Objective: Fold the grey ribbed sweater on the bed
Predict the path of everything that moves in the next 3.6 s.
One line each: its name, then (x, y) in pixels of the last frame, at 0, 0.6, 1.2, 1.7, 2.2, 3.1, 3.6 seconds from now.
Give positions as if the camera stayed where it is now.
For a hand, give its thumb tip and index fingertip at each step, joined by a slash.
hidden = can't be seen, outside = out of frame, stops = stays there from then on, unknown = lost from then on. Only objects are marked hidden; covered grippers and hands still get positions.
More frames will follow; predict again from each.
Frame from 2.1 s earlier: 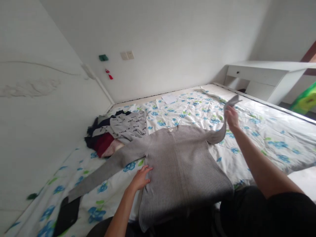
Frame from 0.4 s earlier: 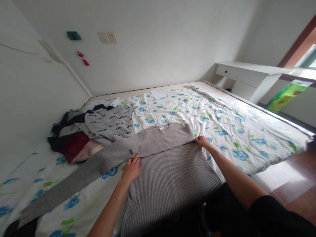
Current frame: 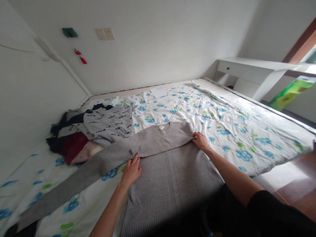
right hand: (194, 140)/(193, 137) (200, 142)/(195, 137) (195, 140)/(196, 141) (190, 131)/(193, 133) (190, 133)/(196, 135) (202, 139)/(200, 138) unknown

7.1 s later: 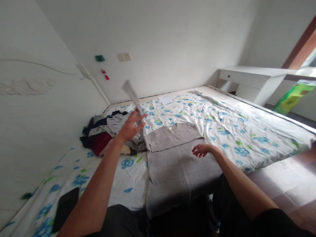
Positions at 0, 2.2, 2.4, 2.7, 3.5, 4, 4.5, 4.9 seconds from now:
left hand: (142, 125)/(143, 120) (150, 149)/(151, 148) (151, 143)/(149, 144) (149, 142)/(148, 144) (151, 156)/(152, 153) (151, 155)/(152, 152) (151, 155)/(149, 154) (151, 152)/(152, 151)
right hand: (193, 156)/(192, 154) (197, 135)/(197, 136) (197, 135)/(197, 136) (197, 134)/(197, 134) (198, 136)/(197, 136) stops

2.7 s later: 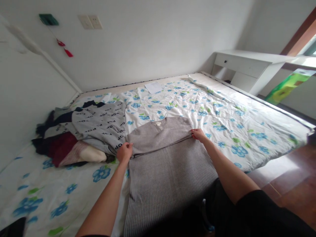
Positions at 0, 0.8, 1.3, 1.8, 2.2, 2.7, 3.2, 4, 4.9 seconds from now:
left hand: (131, 144)/(130, 146) (133, 164)/(135, 159) (134, 162)/(136, 156) (134, 162)/(131, 159) (133, 158)/(136, 156) (134, 162)/(140, 156) (136, 161)/(139, 157) (140, 146)/(133, 140) (140, 146)/(134, 140)

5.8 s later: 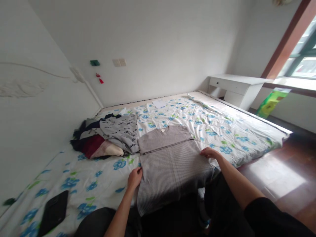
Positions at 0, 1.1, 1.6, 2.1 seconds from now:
right hand: (200, 155)/(201, 154) (204, 159)/(208, 158) (205, 161)/(205, 159) (197, 153)/(199, 149)

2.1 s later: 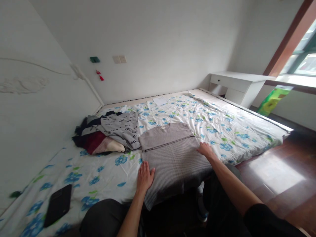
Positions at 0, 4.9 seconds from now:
grey ribbed sweater: (173, 156) (167, 163)
left hand: (153, 169)/(147, 162) (131, 192)/(127, 187)
right hand: (197, 149)/(199, 146) (210, 164)/(210, 162)

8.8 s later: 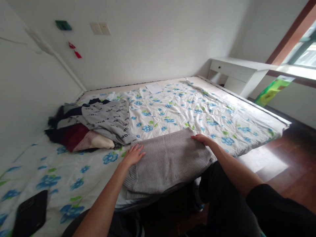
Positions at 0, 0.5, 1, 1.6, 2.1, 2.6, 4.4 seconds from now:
grey ribbed sweater: (167, 163) (167, 163) (169, 156) stops
left hand: (145, 152)/(143, 147) (137, 146)/(133, 146) (142, 146)/(136, 145) (141, 145)/(137, 145) (143, 145)/(141, 146) (146, 147)/(145, 139) (151, 149)/(148, 142)

